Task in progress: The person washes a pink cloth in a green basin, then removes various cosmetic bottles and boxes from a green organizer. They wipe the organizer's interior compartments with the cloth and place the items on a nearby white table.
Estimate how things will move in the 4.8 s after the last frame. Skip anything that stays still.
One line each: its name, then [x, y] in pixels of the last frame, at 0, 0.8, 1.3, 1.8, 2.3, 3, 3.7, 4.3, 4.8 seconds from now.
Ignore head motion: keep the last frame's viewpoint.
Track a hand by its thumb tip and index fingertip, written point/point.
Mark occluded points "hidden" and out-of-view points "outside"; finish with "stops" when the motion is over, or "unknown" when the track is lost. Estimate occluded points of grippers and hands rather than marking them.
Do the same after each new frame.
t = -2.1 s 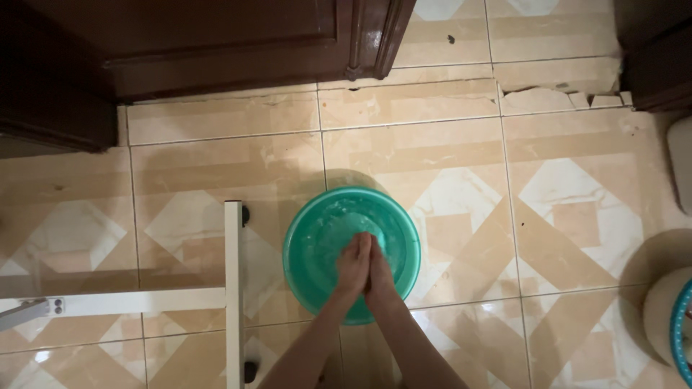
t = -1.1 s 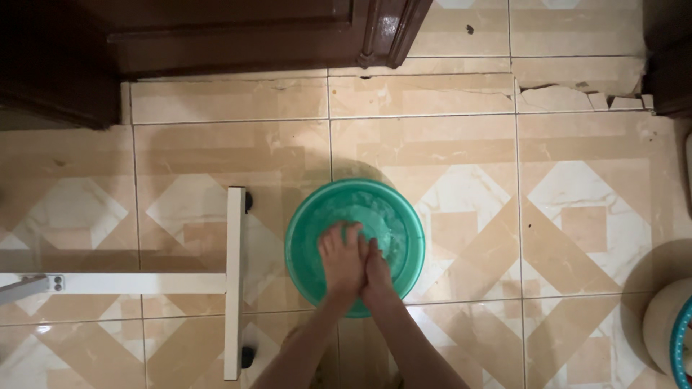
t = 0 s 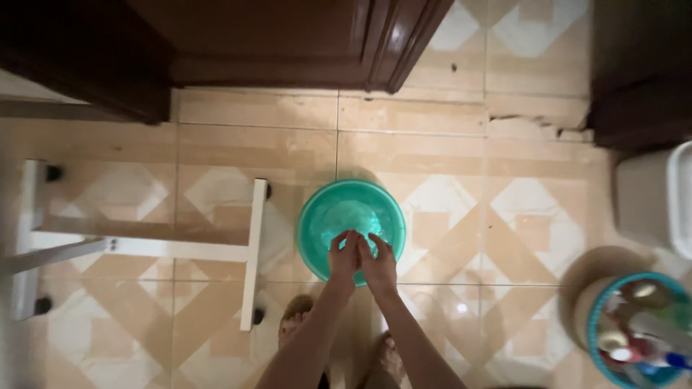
pink cloth: [360, 244] outside outside hidden hidden hidden hidden hidden hidden
left hand: [352, 234]/[349, 233] outside outside unknown
right hand: [363, 239]/[370, 233] [109, 95]/[223, 76] [224, 145]/[237, 131] outside/[532, 207] unknown

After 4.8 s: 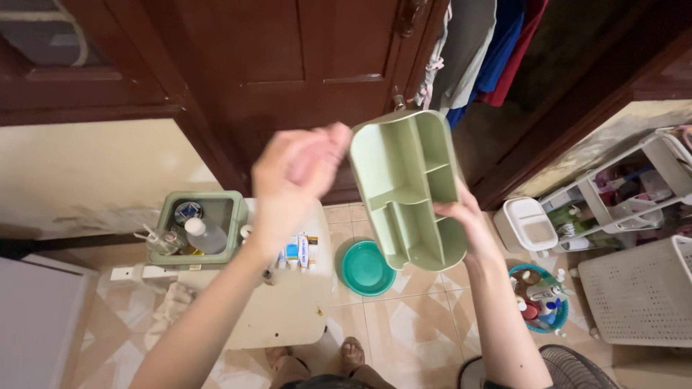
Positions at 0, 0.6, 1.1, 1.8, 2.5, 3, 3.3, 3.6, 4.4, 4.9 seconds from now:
pink cloth: [314, 160] [346, 226] [352, 202] [367, 188] [374, 190] [356, 174] [361, 182] [372, 201] [376, 200] [387, 195]
light green divided organizer tray: [409, 191] [419, 175] [471, 152] [466, 176] [457, 170] [441, 180] [432, 209] [429, 216] [415, 250] [439, 234]
left hand: [329, 159]/[330, 144] [342, 227]/[349, 224] [353, 192]/[359, 188] [364, 185]/[367, 176] [368, 179]/[374, 176] [353, 168]/[354, 161] [361, 179]/[363, 173] [377, 205]/[376, 188] [364, 218]/[372, 207] [379, 201]/[382, 200]
right hand: [440, 209]/[433, 173] [436, 204]/[448, 159] [466, 197]/[494, 165] [460, 221]/[467, 201] [447, 214]/[454, 199] [439, 227]/[452, 195] [440, 209]/[445, 197] [436, 213]/[439, 203] [426, 239]/[418, 222] [443, 223]/[435, 198]

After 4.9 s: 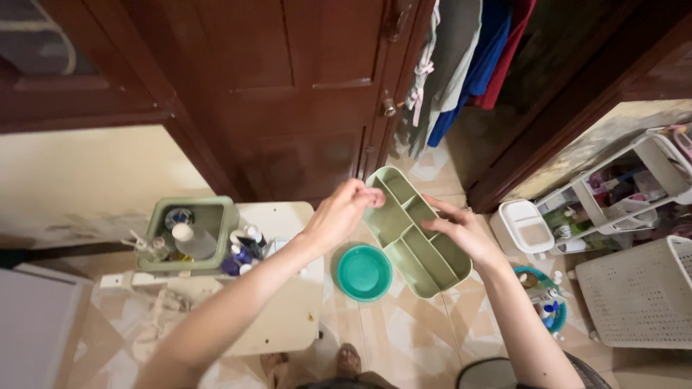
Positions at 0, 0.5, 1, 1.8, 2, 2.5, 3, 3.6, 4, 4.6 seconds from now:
pink cloth: [373, 198] [371, 204] [370, 200] [367, 178] [375, 207] [385, 219] [384, 234] [332, 222] [272, 230] [249, 243]
light green divided organizer tray: [416, 231] [388, 219] [398, 210] [407, 215] [404, 226] [419, 227] [407, 227] [357, 214] [305, 222] [280, 220]
left hand: [365, 204]/[368, 203] [371, 178]/[374, 166] [360, 190]/[367, 178] [358, 195]/[365, 176] [357, 209]/[367, 202] [372, 224]/[376, 220] [361, 249]/[383, 242] [320, 230]/[329, 223] [264, 235]/[262, 232] [245, 252]/[251, 240]
right hand: [428, 225]/[421, 201] [400, 227]/[407, 187] [403, 239]/[416, 196] [420, 219]/[420, 185] [419, 221]/[408, 191] [429, 219]/[420, 192] [423, 223]/[413, 194] [373, 213]/[367, 178] [318, 213]/[308, 184] [278, 201]/[281, 185]

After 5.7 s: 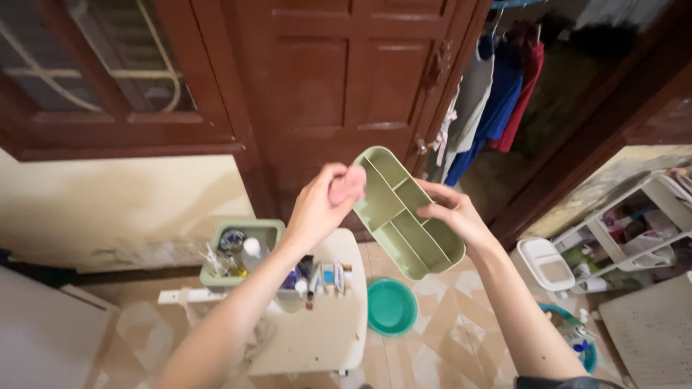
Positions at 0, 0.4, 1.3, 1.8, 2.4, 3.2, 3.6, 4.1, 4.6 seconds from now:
pink cloth: [347, 186] [408, 209] [391, 221] [406, 223] [394, 195] [404, 218] [394, 200] [389, 246] [403, 252]
light green divided organizer tray: [407, 214] [417, 217] [420, 237] [421, 226] [424, 205] [421, 210] [440, 231] [430, 254] [427, 251]
left hand: [351, 197]/[346, 178] [401, 213]/[409, 209] [377, 228]/[383, 225] [403, 226]/[408, 221] [386, 180]/[398, 191] [421, 228]/[413, 226] [402, 207]/[392, 188] [387, 247]/[393, 227] [399, 255]/[408, 239]
right hand: [421, 212]/[412, 187] [441, 222]/[435, 191] [433, 243]/[421, 211] [437, 242]/[431, 207] [433, 240]/[437, 203] [434, 245]/[438, 209] [459, 240]/[456, 205] [441, 258]/[429, 227] [440, 257]/[432, 227]

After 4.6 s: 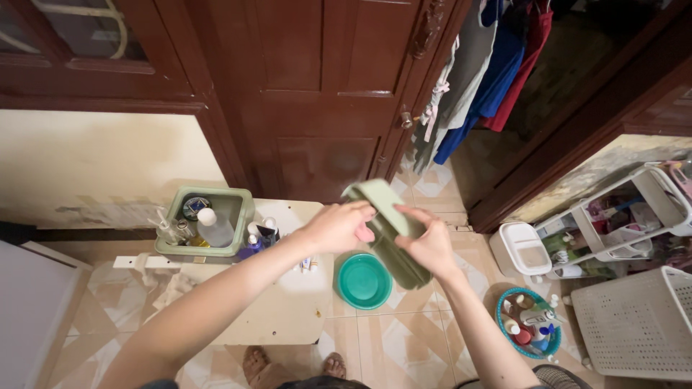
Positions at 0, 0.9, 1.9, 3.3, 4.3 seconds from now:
pink cloth: [364, 232] [349, 184] [317, 201] [357, 214] [348, 224]
light green divided organizer tray: [389, 232] [384, 247] [402, 215] [426, 200] [453, 198]
left hand: [360, 235]/[371, 219] [356, 184]/[363, 176] [329, 191]/[328, 193] [355, 212]/[355, 208] [365, 220]/[372, 198]
right hand: [402, 239]/[398, 208] [409, 249]/[391, 219] [430, 228]/[423, 199] [453, 220]/[454, 181] [484, 223]/[478, 189]

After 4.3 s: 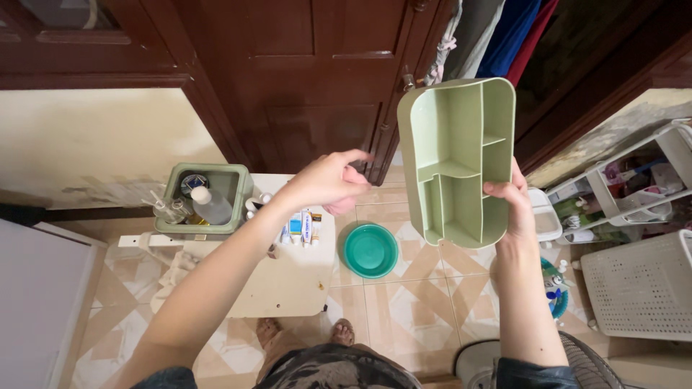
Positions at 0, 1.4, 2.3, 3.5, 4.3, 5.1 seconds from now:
pink cloth: [345, 194] [344, 156] [326, 175] [360, 189] [350, 164] [353, 145]
light green divided organizer tray: [457, 162] [381, 183] [360, 161] [378, 180] [381, 187] [385, 178]
left hand: [362, 190]/[371, 166] [347, 135]/[346, 131] [331, 173]/[328, 162] [360, 199]/[364, 190] [342, 192]/[353, 174] [343, 172]/[354, 136]
right hand: [491, 188]/[485, 152] [392, 197]/[394, 160] [389, 201]/[372, 166] [401, 188]/[396, 154] [398, 189]/[388, 164] [409, 184]/[400, 159]

